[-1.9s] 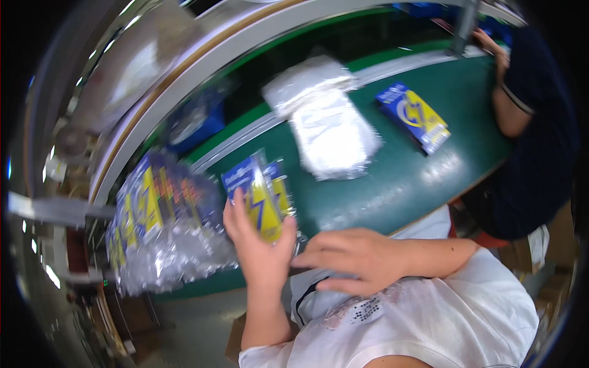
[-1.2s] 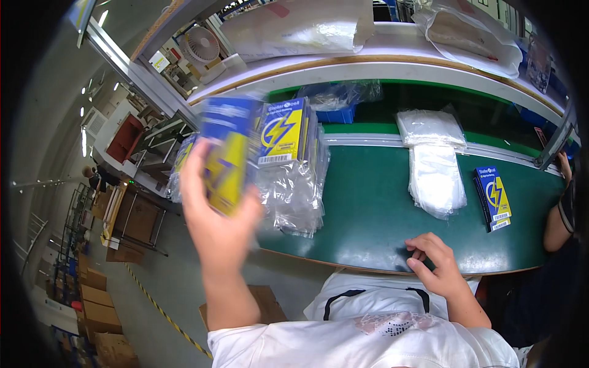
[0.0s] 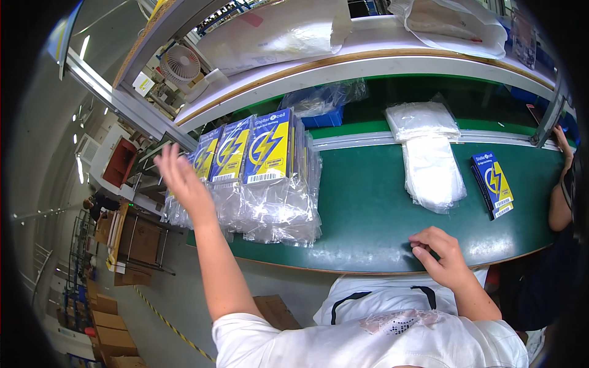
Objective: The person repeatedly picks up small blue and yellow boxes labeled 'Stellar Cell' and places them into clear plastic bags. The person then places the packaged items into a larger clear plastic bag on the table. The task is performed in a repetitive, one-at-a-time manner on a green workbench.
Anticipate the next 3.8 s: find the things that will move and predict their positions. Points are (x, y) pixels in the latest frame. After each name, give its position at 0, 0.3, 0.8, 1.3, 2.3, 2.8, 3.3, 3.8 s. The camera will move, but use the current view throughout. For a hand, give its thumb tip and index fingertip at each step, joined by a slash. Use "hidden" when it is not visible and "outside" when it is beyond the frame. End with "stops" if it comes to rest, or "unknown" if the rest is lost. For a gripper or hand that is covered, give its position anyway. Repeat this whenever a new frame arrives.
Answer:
blue and yellow box: (493, 182) (493, 182) (493, 182) (487, 175) (440, 217) (448, 212) (465, 202) (464, 189)
clear plastic bag: hidden hidden hidden hidden hidden (441, 173) (461, 166) (460, 159)
left hand: (180, 158)/(177, 144) (274, 213)/(217, 204) (267, 174)/(218, 182) (407, 222)/(420, 201) (414, 187)/(420, 177) (421, 189)/(427, 180) (125, 183)/(117, 191) (173, 183)/(175, 188)
right hand: (417, 250)/(414, 240) (417, 247)/(414, 240) (420, 248)/(418, 241) (480, 191)/(499, 162) (450, 205)/(432, 186) (455, 198)/(454, 191) (477, 199)/(483, 206) (476, 181)/(478, 189)

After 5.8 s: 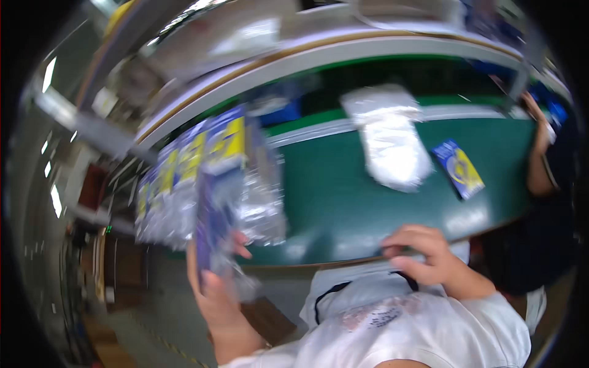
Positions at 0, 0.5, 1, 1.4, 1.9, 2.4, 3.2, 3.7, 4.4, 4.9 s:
blue and yellow box: (216, 221) (142, 194) (149, 191) (149, 191) (149, 191) (149, 191) (149, 191) hidden hidden hidden
blue and yellow box: (458, 169) (458, 169) (458, 169) (458, 169) (458, 169) (458, 169) (458, 169) (443, 163) (416, 200) (391, 203)
clear plastic bag: (221, 235) (142, 205) (149, 203) (149, 203) (149, 203) (149, 203) (149, 203) hidden hidden hidden
left hand: (214, 274)/(220, 225) (150, 193)/(141, 189) (136, 202)/(126, 207) (150, 192)/(148, 182) (149, 189)/(149, 187) (147, 191)/(147, 186) (116, 182)/(117, 179) (363, 232)/(378, 219) (372, 164)/(378, 155) (357, 165)/(357, 161)
right hand: (390, 268)/(380, 251) (397, 237)/(392, 233) (400, 219)/(396, 222) (394, 217)/(391, 218) (393, 218)/(389, 217) (398, 216)/(393, 215) (452, 170)/(456, 154) (440, 174)/(453, 151) (435, 189)/(421, 177) (404, 187)/(391, 173)

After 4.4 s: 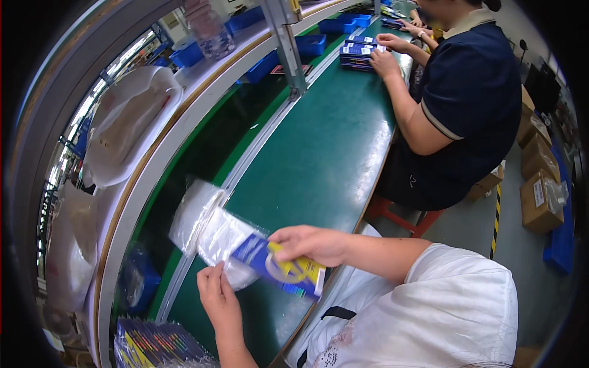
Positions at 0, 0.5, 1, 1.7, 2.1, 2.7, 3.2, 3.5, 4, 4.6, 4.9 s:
blue and yellow box: (281, 265) (269, 280) (251, 287) (295, 243) (166, 367) outside outside outside outside outside outside
clear plastic bag: (235, 265) (229, 264) (233, 267) (292, 258) outside outside outside outside outside outside outside
stacks of bagged blue and yellow boxes: (161, 348) (161, 348) (161, 348) (161, 348) (161, 348) (161, 348) (161, 348) (161, 348) (161, 348) (175, 359) (176, 358)
left hand: (224, 276)/(221, 265) (219, 282)/(216, 279) (218, 291)/(216, 280) (241, 292)/(272, 272) outside outside outside unknown
right hand: (278, 255)/(264, 250) (258, 273)/(245, 264) (251, 285)/(260, 282) (285, 295)/(267, 295) (295, 336)/(272, 327) (281, 313)/(276, 311) (279, 311)/(273, 311) (283, 316)/(275, 309) (177, 322)/(198, 312) (166, 325)/(177, 337) (174, 327)/(181, 332)

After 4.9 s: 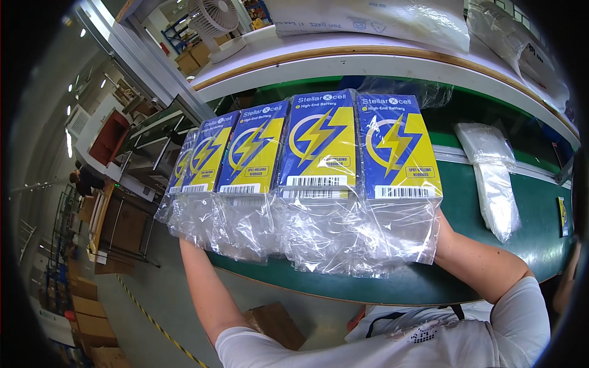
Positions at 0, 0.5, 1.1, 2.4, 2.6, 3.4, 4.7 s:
blue and yellow box: (207, 155) (193, 158) (192, 157) hidden hidden hidden hidden
clear plastic bag: (202, 179) (188, 182) (187, 180) hidden hidden hidden hidden
stacks of bagged blue and yellow boxes: (304, 182) (280, 188) (277, 189) hidden hidden hidden hidden
right hand: (412, 175)/(385, 182) (395, 171)/(357, 180) (411, 169)/(370, 184) (496, 248)/(482, 249) (502, 250)/(486, 252) (521, 188)/(524, 178) (534, 185)/(536, 180)

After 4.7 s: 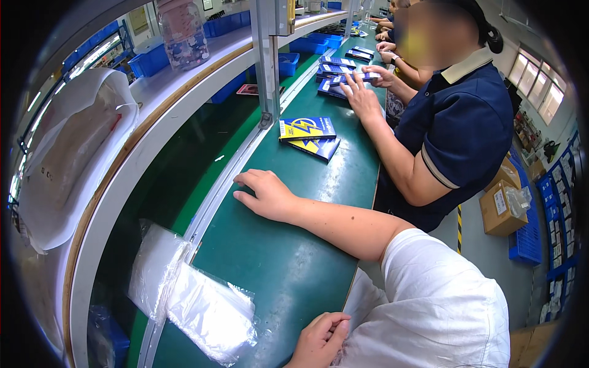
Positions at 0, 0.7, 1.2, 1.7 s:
left hand: (345, 322)/(346, 315) (313, 312)/(328, 311) (324, 305)/(338, 301) (337, 286)/(344, 282)
right hand: (238, 195)/(236, 181) (236, 199)/(235, 193) (248, 171)/(246, 155) unknown

